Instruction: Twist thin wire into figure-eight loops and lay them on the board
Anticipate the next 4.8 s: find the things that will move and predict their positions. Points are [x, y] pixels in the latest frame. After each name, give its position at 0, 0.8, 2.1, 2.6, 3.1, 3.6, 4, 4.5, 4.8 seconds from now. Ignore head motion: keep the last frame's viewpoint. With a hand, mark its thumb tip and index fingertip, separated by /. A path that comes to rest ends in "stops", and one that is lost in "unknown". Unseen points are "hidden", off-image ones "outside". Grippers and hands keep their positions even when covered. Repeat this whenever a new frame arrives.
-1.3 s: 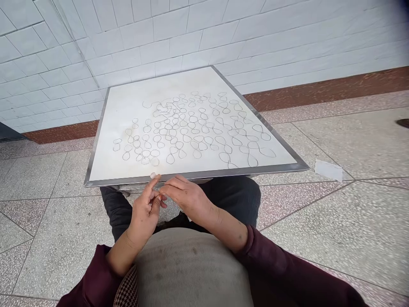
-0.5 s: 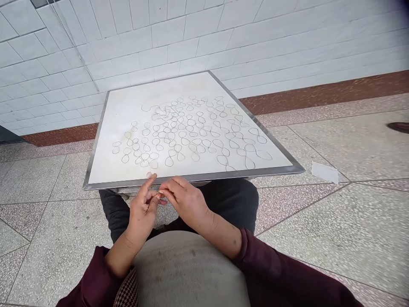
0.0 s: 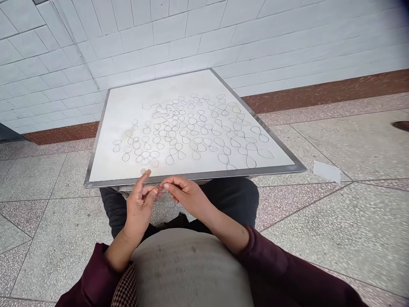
thin wire figure-eight loop: [158, 188] [161, 187] [157, 184] [157, 183] [157, 186] [152, 187] [148, 186] stops
left hand: [157, 188]/[149, 171] [164, 197]/[159, 181] [158, 186]/[153, 178] [158, 187]/[153, 177] [159, 190]/[152, 177] [153, 190]/[146, 178] [149, 186]/[142, 177] stops
right hand: [164, 184]/[161, 188] [167, 182]/[163, 185] [163, 191]/[159, 191] [164, 189]/[158, 189] [164, 189]/[159, 191] [160, 195]/[161, 188] [155, 197]/[149, 199] [156, 198]/[151, 196] [156, 197]/[153, 199]

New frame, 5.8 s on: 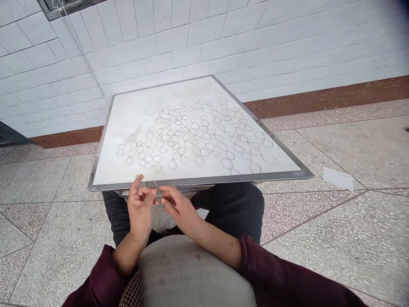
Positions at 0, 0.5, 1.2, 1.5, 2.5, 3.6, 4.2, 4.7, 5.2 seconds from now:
thin wire figure-eight loop: [151, 189] [153, 188] [155, 188] [156, 187] [159, 189] [159, 192] stops
left hand: [154, 189]/[142, 175] [157, 186]/[142, 175] [159, 185]/[146, 175] [159, 187]/[143, 175] [165, 194]/[150, 177] [164, 195]/[158, 186] stops
right hand: [164, 200]/[157, 191] [157, 196]/[157, 185] [158, 197]/[158, 187] [160, 199]/[160, 182] [164, 189]/[160, 184] [164, 197]/[161, 190] [165, 196]/[163, 189] [163, 196]/[163, 192] [162, 198]/[162, 193]

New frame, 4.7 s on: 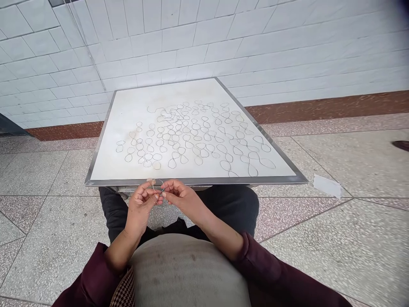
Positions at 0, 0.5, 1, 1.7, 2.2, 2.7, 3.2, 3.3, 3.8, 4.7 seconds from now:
left hand: [160, 193]/[155, 182] [160, 192]/[155, 183] [163, 193]/[157, 185] [165, 199]/[157, 180] [163, 195]/[153, 178] [164, 196]/[155, 181] [162, 197]/[157, 182] [162, 196]/[157, 182] [161, 194]/[155, 184] [160, 193]/[156, 182]

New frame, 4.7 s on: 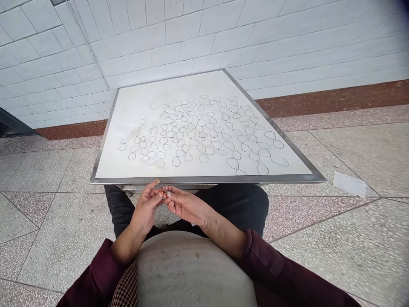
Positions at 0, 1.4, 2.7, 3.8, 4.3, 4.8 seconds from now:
thin wire figure-eight loop: [164, 191] [118, 164] hidden [120, 161] stops
left hand: [163, 192]/[159, 181] [122, 161]/[114, 154] [130, 157]/[120, 148] [98, 166]/[95, 162] unknown
right hand: [166, 194]/[165, 190] [177, 201]/[178, 200] [179, 202]/[180, 201] [197, 197]/[196, 199] [210, 195]/[207, 198] [207, 198]/[203, 202]

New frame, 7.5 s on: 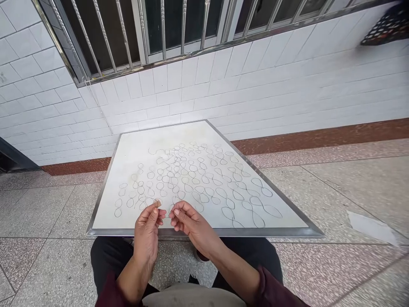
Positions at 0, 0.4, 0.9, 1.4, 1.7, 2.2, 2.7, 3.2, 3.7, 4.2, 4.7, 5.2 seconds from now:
thin wire strand: [164, 213] [162, 218] [168, 229] [161, 235] [162, 239] [159, 242] [157, 247] [159, 249] [160, 251] [152, 254] [149, 249] [138, 244]
left hand: [157, 208]/[159, 203] [173, 234]/[177, 230] [156, 260]/[161, 254] [157, 236]/[163, 222] [163, 250]/[166, 222] [155, 241]/[142, 209] [158, 247]/[157, 233] [155, 244]/[162, 231] [155, 248]/[164, 232] [154, 245]/[146, 224] [145, 244]/[134, 218] [132, 236]/[123, 215]
right hand: [174, 207]/[174, 212] [179, 208]/[174, 210] [184, 215]/[179, 217] [172, 236]/[164, 237] [171, 235]/[166, 237] [160, 243]/[160, 241] [162, 239]/[159, 240] [163, 246]/[166, 238] [165, 253]/[164, 250] [158, 260]/[155, 265] [155, 265]/[149, 264] [160, 257]/[163, 244]

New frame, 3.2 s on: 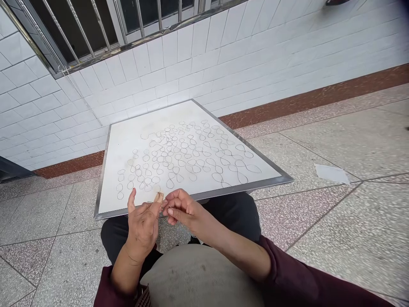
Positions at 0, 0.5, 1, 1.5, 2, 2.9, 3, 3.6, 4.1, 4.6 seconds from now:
thin wire strand: [162, 211] [162, 213] [156, 215] [153, 212] [143, 210] [149, 208] [149, 208] [154, 207] stops
left hand: [158, 209]/[162, 194] [158, 214]/[164, 194] [157, 210]/[147, 192] [149, 209]/[136, 190] [137, 204]/[126, 190] [142, 210]/[130, 189] [141, 213]/[131, 190] [147, 205]/[141, 187] [148, 204]/[138, 186] [152, 207]/[145, 188]
right hand: [165, 208]/[166, 203] [168, 213]/[166, 211] [162, 217]/[160, 223] [160, 223]/[155, 224] [163, 216]/[165, 207] [166, 207]/[152, 201] [166, 207]/[154, 200] [167, 205]/[155, 203] [166, 206]/[153, 202] [164, 207]/[159, 213]

